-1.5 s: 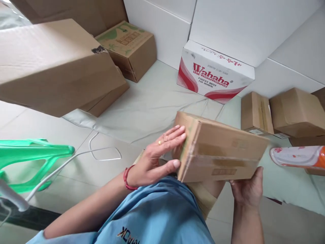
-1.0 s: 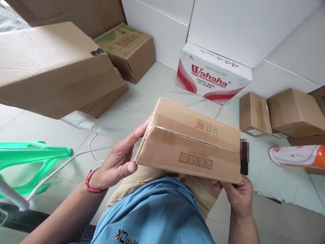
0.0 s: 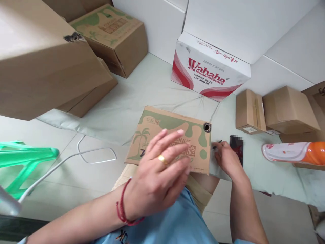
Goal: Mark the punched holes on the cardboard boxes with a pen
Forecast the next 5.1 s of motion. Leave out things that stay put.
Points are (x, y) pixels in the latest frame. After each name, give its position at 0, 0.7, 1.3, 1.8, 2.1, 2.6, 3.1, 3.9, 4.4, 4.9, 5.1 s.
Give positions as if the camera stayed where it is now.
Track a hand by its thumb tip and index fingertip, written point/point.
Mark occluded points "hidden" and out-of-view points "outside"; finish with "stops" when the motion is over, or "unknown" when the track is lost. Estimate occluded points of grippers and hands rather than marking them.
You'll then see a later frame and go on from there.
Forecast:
black and clear pen: hidden (256, 150) (230, 138) (227, 136) (229, 138) (231, 141) (232, 141) (226, 136) (228, 136) (229, 138) (230, 139)
left hand: (184, 167)/(192, 165) (204, 173)/(210, 152) (203, 169)/(210, 152) stops
right hand: (217, 152)/(212, 144) (250, 143)/(259, 153) (216, 128)/(214, 129) (214, 127)/(212, 129) (214, 130)/(212, 132) (218, 133)/(214, 136) (221, 132)/(218, 134) (214, 125)/(212, 128) (218, 127)/(215, 129) (220, 130)/(218, 132) (221, 132)/(217, 134)

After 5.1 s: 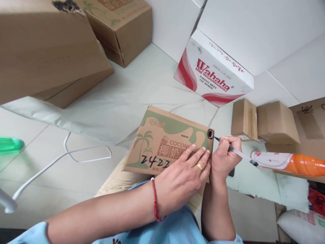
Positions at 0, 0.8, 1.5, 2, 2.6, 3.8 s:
green-printed coconut cardboard box: (170, 142) (169, 142) (170, 143) (170, 142) (183, 154) hidden
black and clear pen: (236, 151) (230, 148) (224, 153) hidden hidden (206, 143)
left hand: (203, 176)/(211, 160) (204, 176)/(211, 160) (210, 192)/(210, 184) (117, 140)/(126, 132) (161, 185)/(163, 129) (142, 145)/(140, 133)
right hand: (224, 141)/(221, 143) (218, 134)/(215, 136) (222, 146)/(220, 142) (217, 151)/(208, 144) (216, 182)/(202, 158) unknown

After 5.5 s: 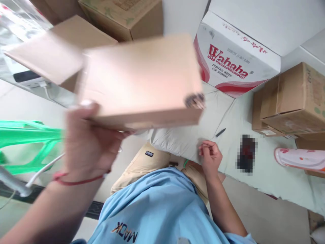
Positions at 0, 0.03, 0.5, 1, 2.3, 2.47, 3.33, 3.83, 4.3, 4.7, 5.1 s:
plain cardboard box with blackened corner hole: (141, 83) (158, 95) (208, 136) (215, 140) (214, 149) (205, 140) (210, 144) (221, 146) (198, 141) (197, 122) (193, 128)
left hand: (103, 98)/(114, 90) (121, 106)/(128, 101) (185, 155)/(180, 127) (167, 146)/(184, 135) (171, 147)/(176, 132) (169, 139)/(167, 128) (175, 166)/(169, 136) (175, 175)/(202, 165) (161, 154)/(159, 128) (160, 145)/(160, 135) (162, 155)/(170, 159)
right hand: (205, 144)/(203, 142) (210, 143)/(206, 141) (246, 152)/(233, 142) (248, 158)/(242, 146) (227, 166)/(242, 149) (220, 169)/(244, 146) (248, 166)/(238, 147) (230, 161)/(242, 152) (216, 160)/(222, 162) (221, 151)/(221, 155) (223, 139)/(220, 131)

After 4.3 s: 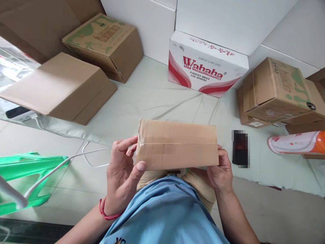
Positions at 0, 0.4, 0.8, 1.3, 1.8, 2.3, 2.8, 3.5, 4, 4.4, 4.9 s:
plain cardboard box with blackened corner hole: (177, 144) (179, 126) (176, 132) stops
black and clear pen: hidden hidden hidden (224, 140) (234, 157) (233, 156) (234, 152) (235, 150) (234, 152) (235, 153) (231, 157)
left hand: (142, 163)/(139, 138) (149, 154)/(146, 144) (150, 164)/(156, 166) (195, 151)/(201, 143) (191, 149)/(200, 146) stops
right hand: (206, 159)/(213, 161) (211, 150)/(211, 154) (214, 138)/(211, 131) (226, 143)/(225, 142) (222, 151)/(223, 150) (216, 151)/(213, 149) (217, 148)/(214, 148) (219, 144)/(216, 146) (218, 147)/(216, 147) (220, 147)/(217, 150) (214, 148)/(211, 149)

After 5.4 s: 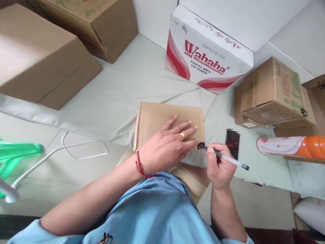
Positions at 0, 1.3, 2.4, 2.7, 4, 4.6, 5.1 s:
black and clear pen: (226, 158) (243, 156) hidden hidden hidden hidden (202, 136)
black smartphone: (233, 144) (233, 144) (232, 145) (232, 146) (210, 161) (221, 153) (225, 152)
left hand: (188, 148)/(196, 145) (186, 148)/(196, 145) (147, 155)/(132, 132) (150, 150)/(133, 134) (182, 147)/(190, 127) (183, 148)/(188, 122) (172, 149)/(187, 127)
right hand: (209, 149)/(207, 149) (228, 147)/(226, 146) (225, 143)/(239, 141) (222, 152)/(238, 153) (195, 177)/(222, 157) (206, 163)/(231, 150) (217, 158)/(231, 152)

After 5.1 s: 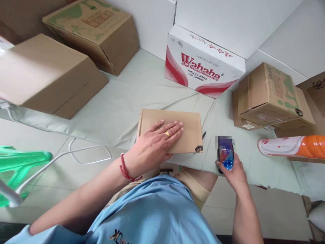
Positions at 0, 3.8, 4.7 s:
plain brown cardboard box: (50, 76) hidden (69, 70)
right hand: (218, 160)/(232, 154) (165, 153)/(158, 152) (165, 153)/(158, 153)

